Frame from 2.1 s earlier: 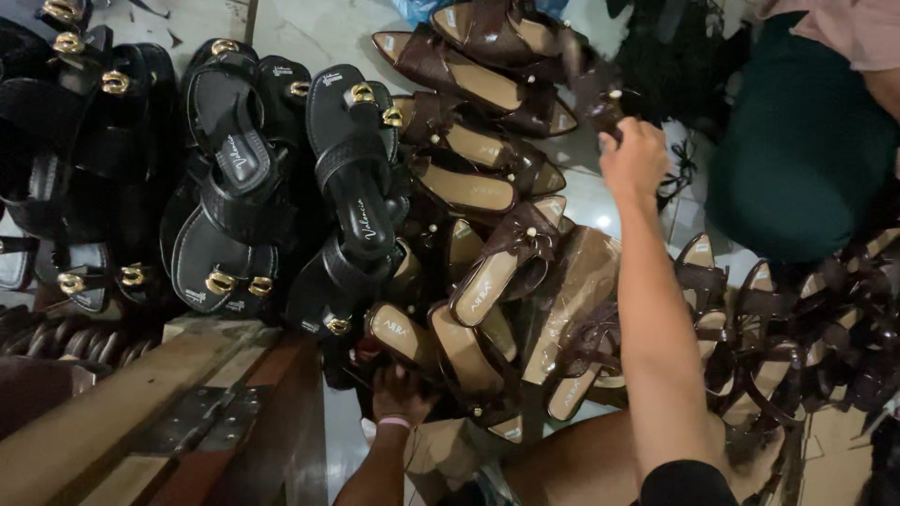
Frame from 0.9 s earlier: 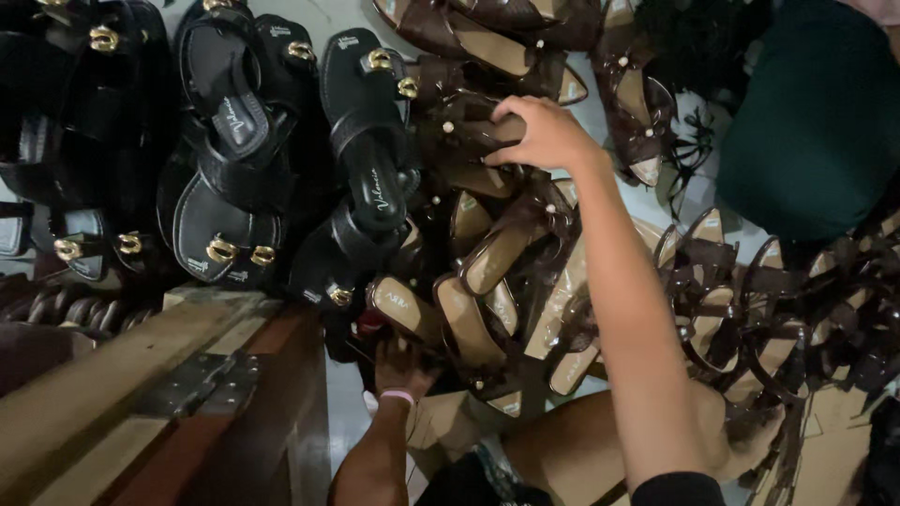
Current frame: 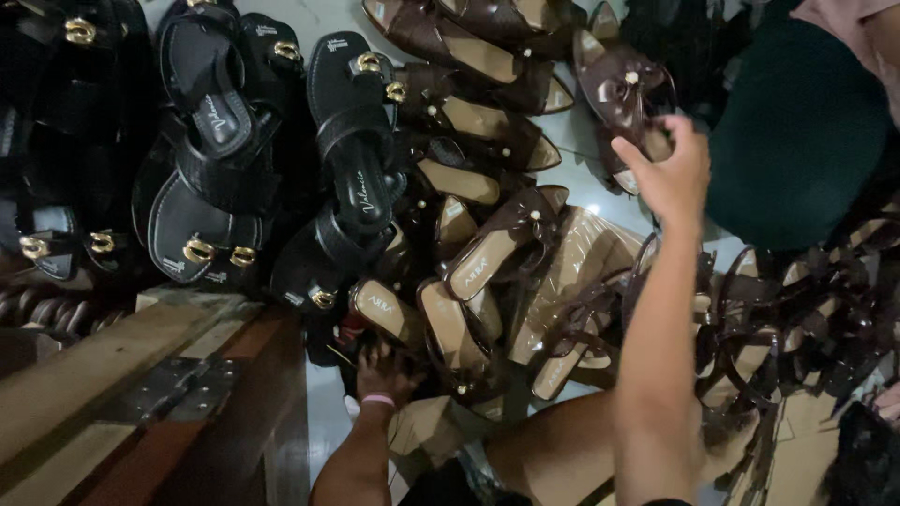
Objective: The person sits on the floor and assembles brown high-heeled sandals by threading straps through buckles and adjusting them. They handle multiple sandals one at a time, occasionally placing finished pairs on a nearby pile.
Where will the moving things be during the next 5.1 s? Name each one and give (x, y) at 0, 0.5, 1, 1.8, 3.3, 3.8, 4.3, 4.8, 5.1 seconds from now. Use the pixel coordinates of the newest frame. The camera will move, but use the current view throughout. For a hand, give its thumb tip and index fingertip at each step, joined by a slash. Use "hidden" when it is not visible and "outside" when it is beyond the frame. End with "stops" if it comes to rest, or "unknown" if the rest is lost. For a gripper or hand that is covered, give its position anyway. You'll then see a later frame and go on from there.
brown pointed mule with pearl: (629, 98) (535, 137) stops
left hand: (440, 361)/(412, 318) (429, 368)/(401, 327) (417, 367)/(390, 322) (419, 359)/(387, 316) (436, 361)/(417, 326) (423, 356)/(394, 318) (414, 357)/(390, 317) (420, 361)/(383, 315) (419, 359)/(388, 308)
right hand: (608, 137)/(656, 111) (567, 208)/(582, 177) (678, 380)/(682, 371) (715, 465)/(713, 442) (668, 431)/(709, 442) (637, 394)/(703, 404) (623, 395)/(684, 405) (613, 380)/(666, 371) (597, 368)/(609, 346)

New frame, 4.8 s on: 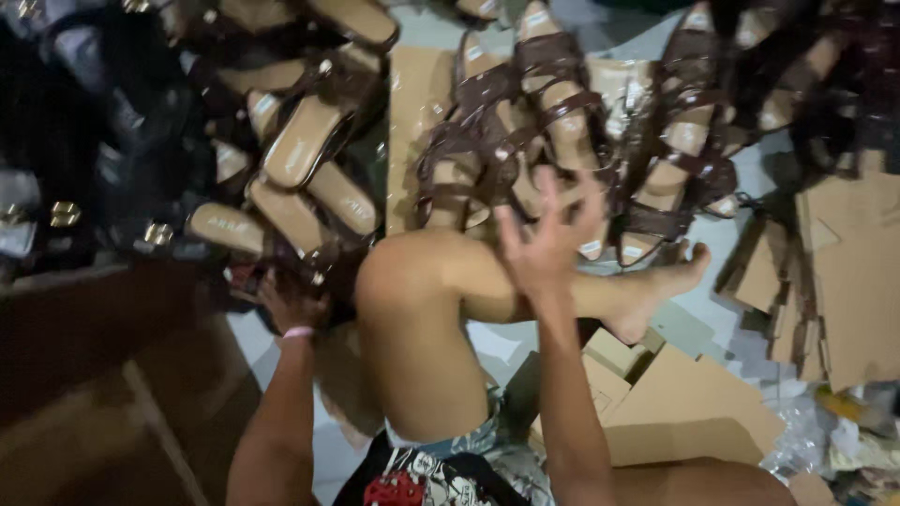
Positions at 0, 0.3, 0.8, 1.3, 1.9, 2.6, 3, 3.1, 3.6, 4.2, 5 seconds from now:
brown strappy pointed sandal: hidden hidden hidden (812, 27) (812, 27) (812, 27) (812, 27) (812, 27) outside (845, 225) (632, 481)
left hand: (339, 276)/(276, 238) (337, 273)/(280, 230) (332, 323)/(305, 322) (643, 164)/(637, 88) (633, 164)/(620, 92) (623, 166)/(613, 96) (622, 168)/(611, 103) (622, 169)/(611, 104) (624, 166)/(607, 107) (628, 166)/(610, 103) (709, 349)/(718, 340)
right hand: (503, 214)/(545, 176) (472, 205)/(483, 179) (550, 267)/(550, 253) (570, 273)/(568, 260) (563, 276)/(566, 261) (554, 275)/(555, 263) (743, 208)/(750, 194) (785, 122)/(781, 110) outside (883, 324)/(858, 326) (674, 450)/(701, 441)

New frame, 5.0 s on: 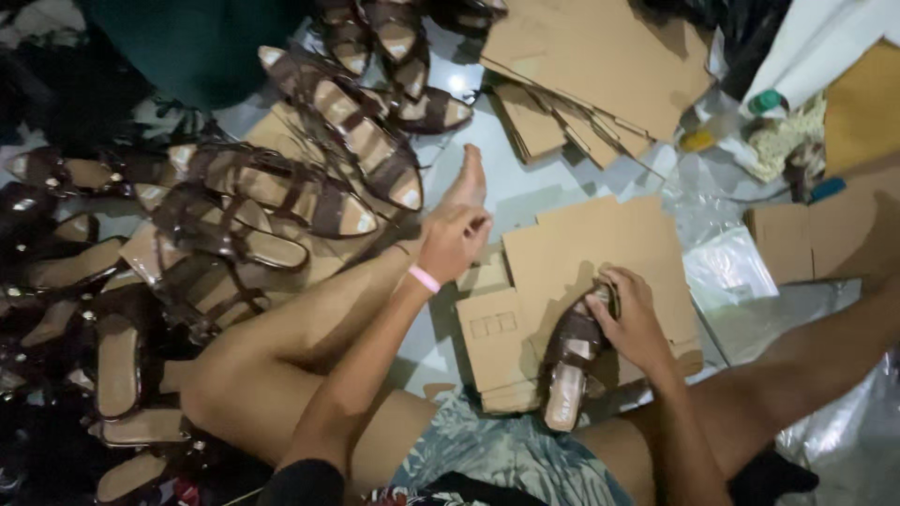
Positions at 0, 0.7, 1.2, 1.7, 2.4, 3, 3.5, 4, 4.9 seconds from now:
brown strappy pointed sandal: (579, 354) (576, 356) (581, 353) (576, 323) (572, 314) stops
stacked pair of brown strappy sandals: (274, 190) (269, 189) (244, 185) (251, 198) stops
thin brown strap: hidden hidden hidden (306, 205) (590, 282) (428, 209) (451, 239) (682, 251) (636, 308)
thin brown strap: hidden hidden (324, 156) (324, 156) (324, 156) (154, 180) (291, 190) (303, 194) (322, 200)
left hand: (494, 217)/(492, 206) (361, 190)/(335, 172) (356, 171)/(336, 172) (306, 218)/(299, 213) (423, 234)/(417, 204) (192, 161)/(193, 148) (433, 251)/(433, 241) (372, 191)/(346, 153) (562, 353)/(562, 342)
right hand: (591, 299)/(603, 273) (595, 286)/(600, 277) (587, 278)/(597, 270) (606, 244)/(612, 242) (556, 268)/(533, 265) (411, 190)/(403, 171) (463, 232)/(450, 232) (675, 251)/(677, 229) (658, 321)/(700, 294)

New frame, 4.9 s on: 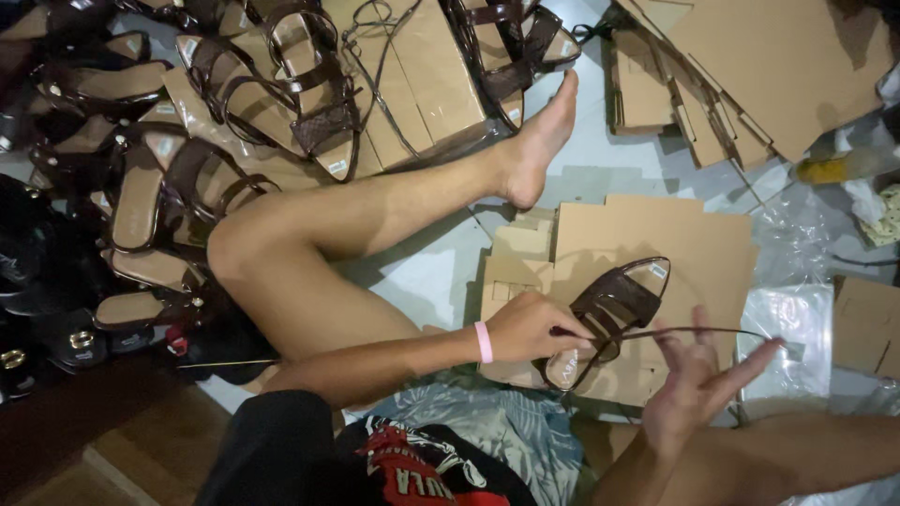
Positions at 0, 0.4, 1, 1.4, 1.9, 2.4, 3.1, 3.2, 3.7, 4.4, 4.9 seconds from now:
brown strappy pointed sandal: (607, 316) (607, 316) (608, 315) (606, 279) (604, 298) (587, 295) (583, 298) (581, 300) (578, 306) (572, 296) (573, 301)
thin brown strap: (682, 330) (688, 349) (751, 411) (752, 378) (740, 381) (730, 362) (720, 358) (722, 351) (708, 356) (692, 354) (683, 343)
left hand: (581, 346)/(585, 335) (595, 371)/(615, 357) (588, 361)/(589, 352) (615, 270)/(613, 277) (623, 329)/(628, 317) (617, 328)/(615, 317) (614, 328)/(614, 316) (612, 329)/(615, 315) (610, 338)/(615, 320) (605, 330)/(599, 320) (604, 334)/(597, 326)
right hand: (702, 353)/(761, 341) (626, 366)/(617, 362) (653, 381)/(655, 382) (651, 368)/(668, 365) (641, 345)/(654, 344) (637, 332)/(648, 330) (632, 328)/(642, 328) (627, 328)/(637, 326) (631, 326)/(642, 324) (623, 324)/(632, 322) (614, 328)/(625, 328)

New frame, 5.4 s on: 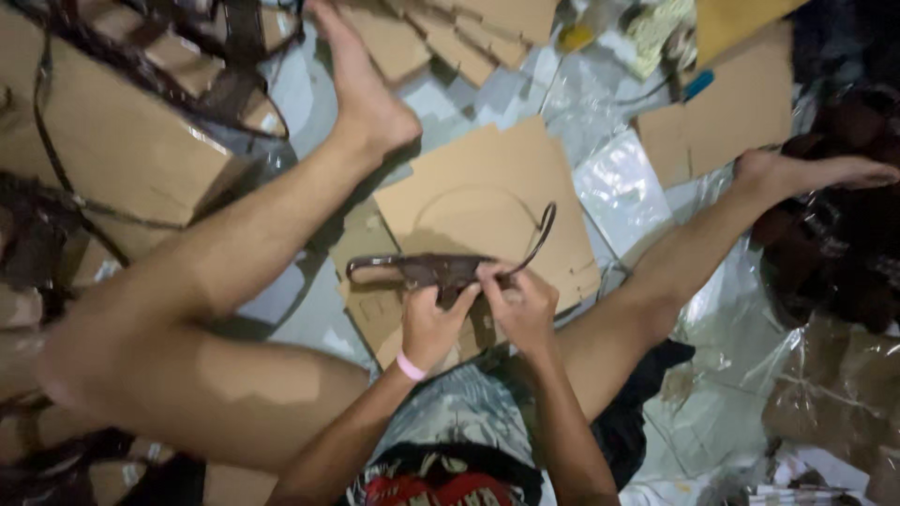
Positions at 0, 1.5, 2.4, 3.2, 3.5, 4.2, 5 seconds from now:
brown strappy pointed sandal: (433, 273) (437, 276) (440, 281) (440, 291) (440, 290) (440, 281) (443, 276)
thin brown strap: (537, 246) (522, 214) (547, 201) (548, 209) (536, 201) (475, 197) (467, 188)
left hand: (474, 288)/(468, 281) (470, 291)/(470, 284) (477, 291)/(471, 272) (481, 299)/(487, 288) (479, 297)/(489, 292) (477, 286)/(473, 270) (475, 274)/(479, 266)
right hand: (485, 274)/(491, 271) (486, 279)/(490, 270) (493, 264)/(499, 268) (490, 272)/(495, 274) (487, 274)/(512, 255) (476, 286)/(486, 285) (482, 291)/(487, 276)

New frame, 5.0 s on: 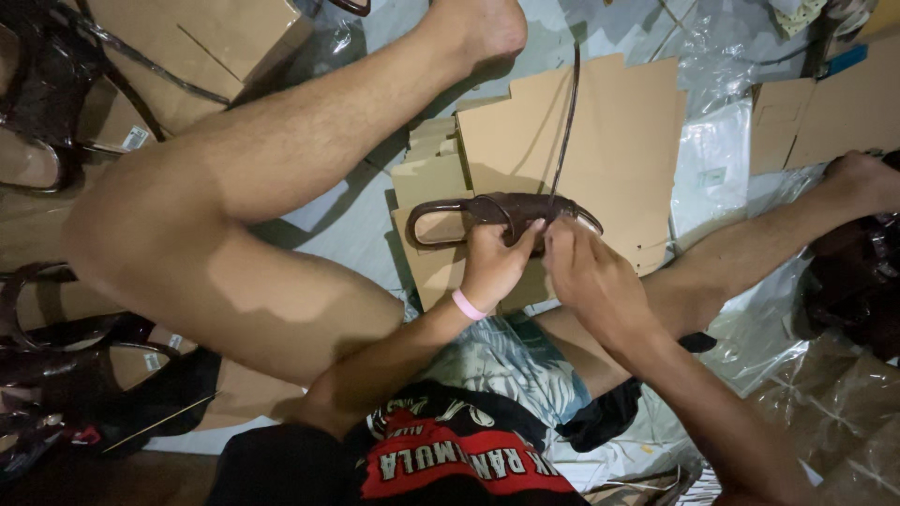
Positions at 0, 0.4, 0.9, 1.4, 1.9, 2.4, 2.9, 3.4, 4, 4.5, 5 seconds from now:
brown strappy pointed sandal: (503, 219) (503, 233) (530, 245) (526, 247) (524, 245) (524, 247) (523, 250) (521, 251) (518, 268) stops
thin brown strap: (568, 126) (565, 120) (547, 138) (567, 135) (573, 125) (574, 121) (572, 125) (603, 286) (559, 211) (577, 285) (576, 290)
left hand: (540, 226)/(546, 217) (537, 248)/(542, 237) (524, 268)/(547, 244) (519, 271)/(540, 214) (512, 249)/(539, 214) (518, 235)/(540, 215) (522, 241)/(537, 223) (538, 214)/(534, 206) (532, 243)/(533, 240) (525, 225)/(523, 221) (532, 226)/(529, 225)
right hand: (551, 248)/(562, 234) (570, 254)/(574, 232) (544, 173)/(545, 168) (559, 144)/(562, 147) (564, 121)/(566, 129) (566, 113)/(565, 121) (568, 124)/(566, 127) (617, 302)/(602, 281) (519, 264)/(544, 244) (583, 332)/(584, 306) (558, 330)/(562, 321)

